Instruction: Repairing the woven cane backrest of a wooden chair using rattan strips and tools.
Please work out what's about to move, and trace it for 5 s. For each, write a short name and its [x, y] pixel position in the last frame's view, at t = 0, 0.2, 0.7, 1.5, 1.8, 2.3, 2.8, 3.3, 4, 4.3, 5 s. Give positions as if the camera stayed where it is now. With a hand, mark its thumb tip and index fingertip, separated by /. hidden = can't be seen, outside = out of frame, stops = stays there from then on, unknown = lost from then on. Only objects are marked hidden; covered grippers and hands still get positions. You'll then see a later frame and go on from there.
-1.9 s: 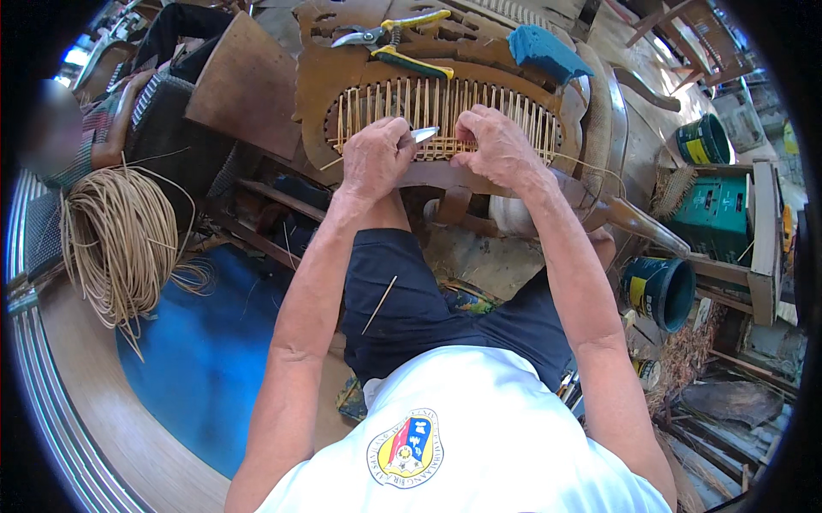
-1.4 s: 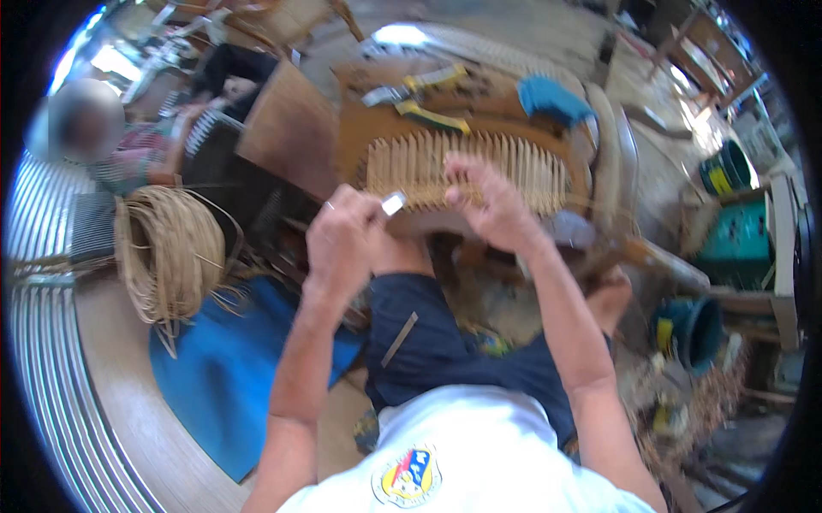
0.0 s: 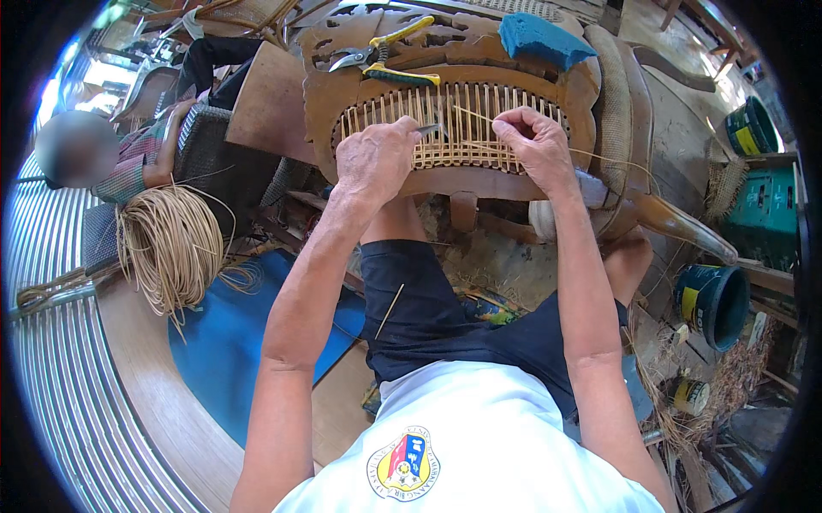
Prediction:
small metal blade tool: [425, 130] [427, 133] [428, 135] [433, 135] [444, 130] [442, 128] [440, 127] [451, 127] [443, 128] [312, 185] [390, 140]
left hand: [416, 134]/[409, 133] [421, 139]/[414, 139] [420, 138]/[418, 140] [425, 140]/[424, 136] [433, 126]/[426, 128] [429, 128]/[424, 127] [435, 127]/[428, 126] [442, 130]/[438, 125] [440, 132]/[432, 127] [309, 190]/[304, 193] [413, 152]/[386, 161]
right hand: [496, 126]/[497, 127] [499, 126]/[499, 130] [500, 127]/[500, 130] [502, 130]/[503, 133] [504, 128]/[504, 131] [503, 127]/[504, 131] [502, 127]/[503, 130] [503, 134]/[507, 137] [469, 136]/[474, 129] [474, 153]/[474, 138] [454, 164]/[463, 138]

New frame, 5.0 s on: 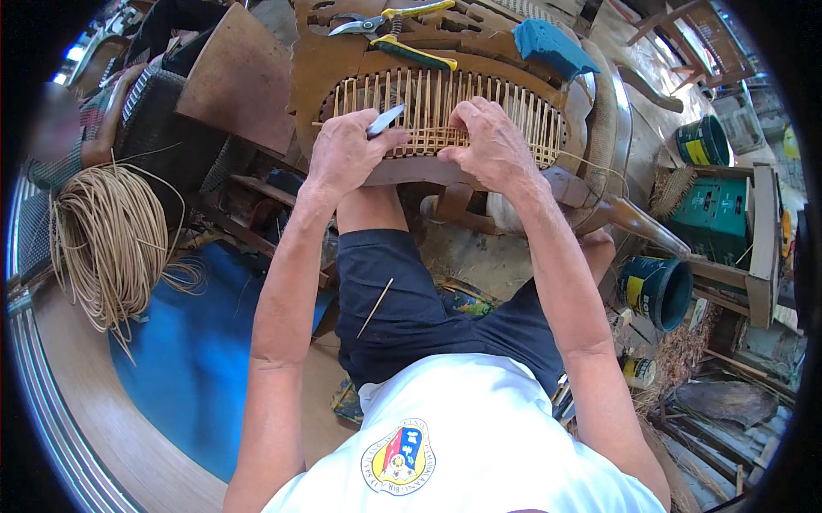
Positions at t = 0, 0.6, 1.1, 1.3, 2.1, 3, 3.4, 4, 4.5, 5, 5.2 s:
small metal blade tool: [384, 121] [379, 131] [312, 183] [299, 184] [286, 131] [300, 150] [388, 114] [412, 118] [406, 121] [415, 118] [412, 118]
long thin rattan strand: [560, 153] [563, 154] [564, 153] [568, 154] [589, 163] [561, 153] stops
left hand: [409, 136]/[375, 142] [394, 143]/[362, 150] [332, 179]/[321, 173] [322, 180]/[312, 178] [309, 139]/[304, 150] [334, 155]/[321, 165] [377, 118]/[367, 121] [398, 126]/[393, 125] [396, 124]/[389, 124] [403, 117]/[392, 115] [404, 117]/[397, 117]
right hand: [447, 152]/[461, 127] [456, 164]/[466, 132] [364, 164]/[365, 132] [340, 164]/[340, 148] [470, 135]/[463, 135] [400, 140]/[396, 132] [480, 114]/[479, 111] stops

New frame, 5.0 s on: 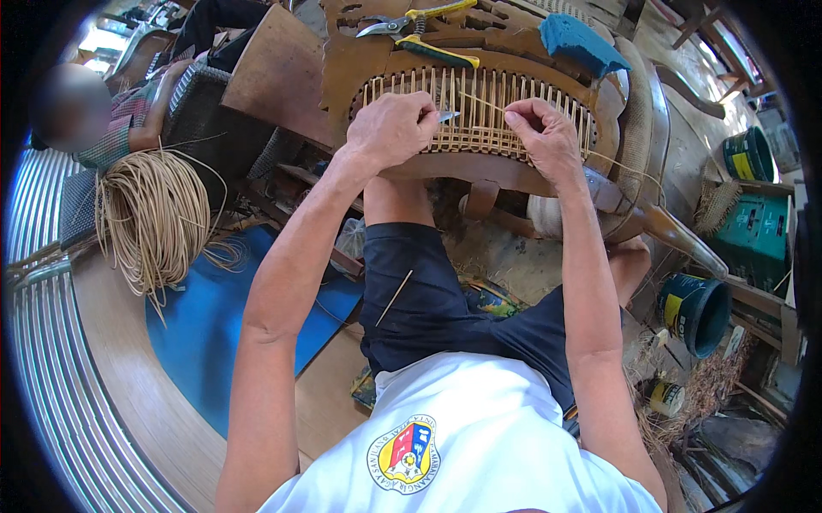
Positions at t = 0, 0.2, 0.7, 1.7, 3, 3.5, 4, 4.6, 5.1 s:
small metal blade tool: [444, 115] [441, 115] [453, 115] [456, 101] [398, 116] [393, 131] [391, 133] [328, 151] [411, 113]
long thin rattan strand: [590, 151] [589, 151] [590, 153] [579, 139] [590, 145] [585, 152] [590, 153] [574, 147] [573, 148]
left hand: [432, 114]/[423, 112] [432, 115]/[427, 114] [439, 114]/[426, 115] [447, 108]/[439, 104] [405, 125]/[385, 114] [413, 132]/[383, 140] [404, 137]/[383, 141] [344, 149]/[331, 153] [399, 120]/[395, 121]
right hand: [509, 115]/[509, 114] [508, 114]/[508, 114] [508, 115]/[509, 115] [486, 107]/[490, 109] [471, 141]/[482, 107] [460, 148]/[470, 122] [469, 155]/[475, 128] [419, 131]/[415, 126] [486, 115]/[486, 116]

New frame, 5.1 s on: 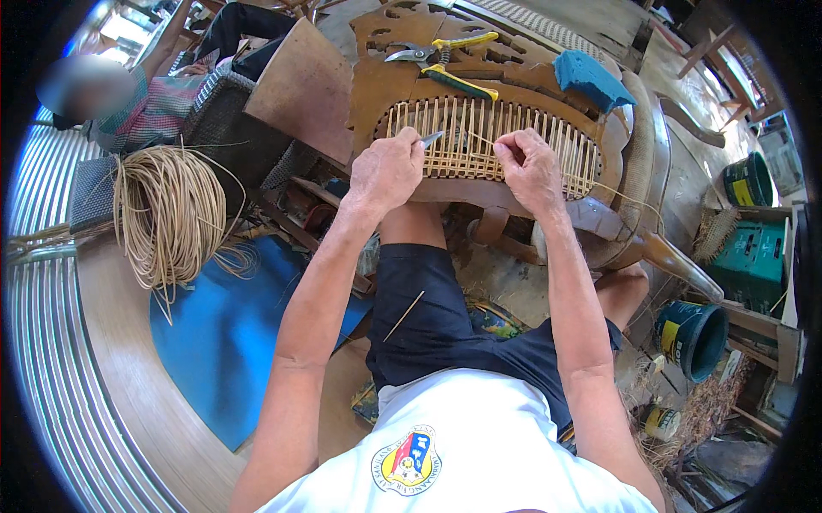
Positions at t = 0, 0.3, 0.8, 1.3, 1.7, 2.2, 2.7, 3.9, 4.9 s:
small metal blade tool: [430, 139] [438, 145] [443, 142] [448, 138] [452, 138] [456, 137] hidden [397, 150] [414, 140]
left hand: [419, 144]/[414, 145] [428, 149]/[424, 150] [430, 145]/[428, 144] [438, 142]/[438, 134] [443, 139]/[440, 134] [448, 141]/[437, 137] [451, 136]/[437, 136] [417, 155]/[385, 163] [405, 142]/[394, 145]
right hand: [500, 145]/[500, 146] [500, 145]/[500, 147] [500, 147]/[501, 148] [500, 147]/[502, 148] [501, 147]/[503, 148] [492, 146]/[501, 152] [471, 145]/[479, 144] [460, 169]/[469, 149] [476, 137]/[477, 137]

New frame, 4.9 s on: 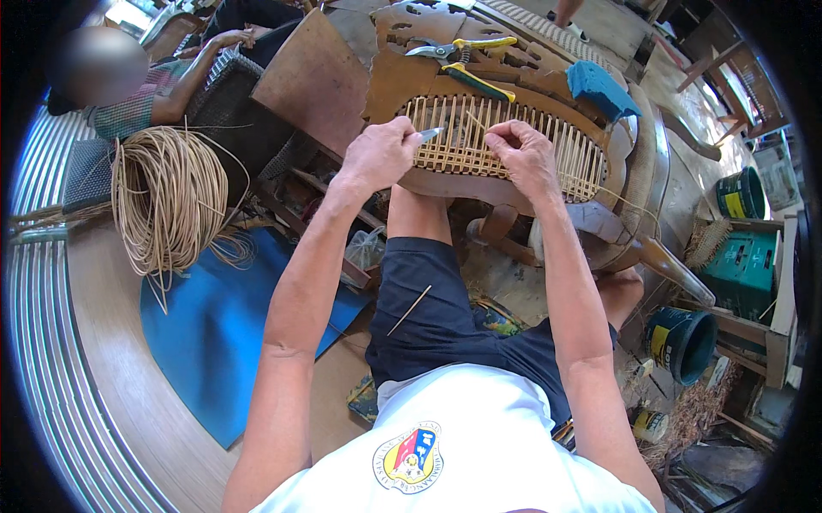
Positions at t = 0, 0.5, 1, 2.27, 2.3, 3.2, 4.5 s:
small metal blade tool: [426, 135] [438, 133] [450, 132] [448, 135] [448, 136] [449, 132] [385, 123]
left hand: [419, 136]/[405, 138] [432, 140]/[427, 138] [439, 130]/[435, 129] [437, 135]/[434, 131] [437, 135]/[434, 131] [444, 134]/[436, 130] [397, 136]/[380, 135]
right hand: [488, 136]/[489, 136] [486, 140]/[490, 139] [488, 143]/[491, 142] [488, 146]/[493, 146] [488, 146]/[493, 146] [489, 141]/[495, 145] [447, 166]/[454, 139]

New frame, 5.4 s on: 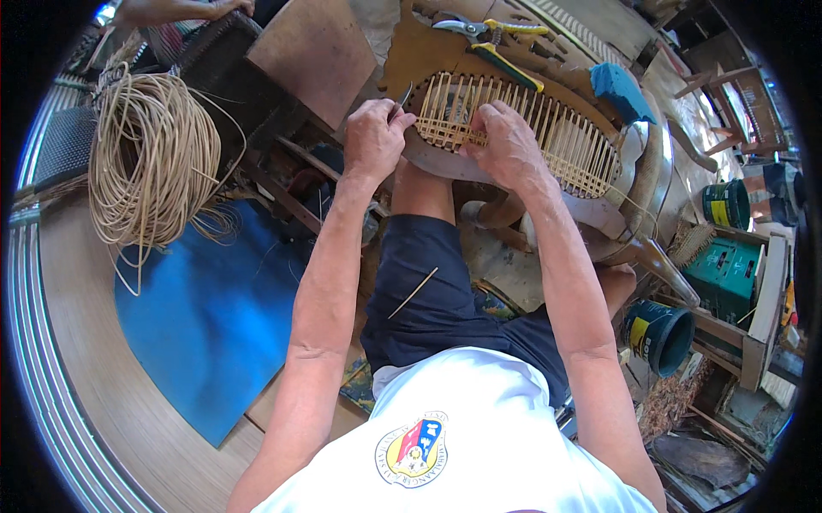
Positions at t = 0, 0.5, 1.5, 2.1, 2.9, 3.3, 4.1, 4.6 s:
small metal blade tool: [402, 101] [418, 101] [437, 115] [440, 111] [442, 114] [457, 114] [445, 114] [438, 115]
left hand: [414, 113]/[397, 114] [423, 118]/[408, 112] [431, 118]/[428, 113] [431, 112]/[418, 109] [440, 114]/[432, 111] [443, 110]/[428, 109] [430, 114]/[415, 114] [430, 112]/[426, 109]
right hand: [469, 148]/[480, 127] [444, 126]/[445, 112] [479, 118]/[482, 119] [482, 122]/[483, 121] stops

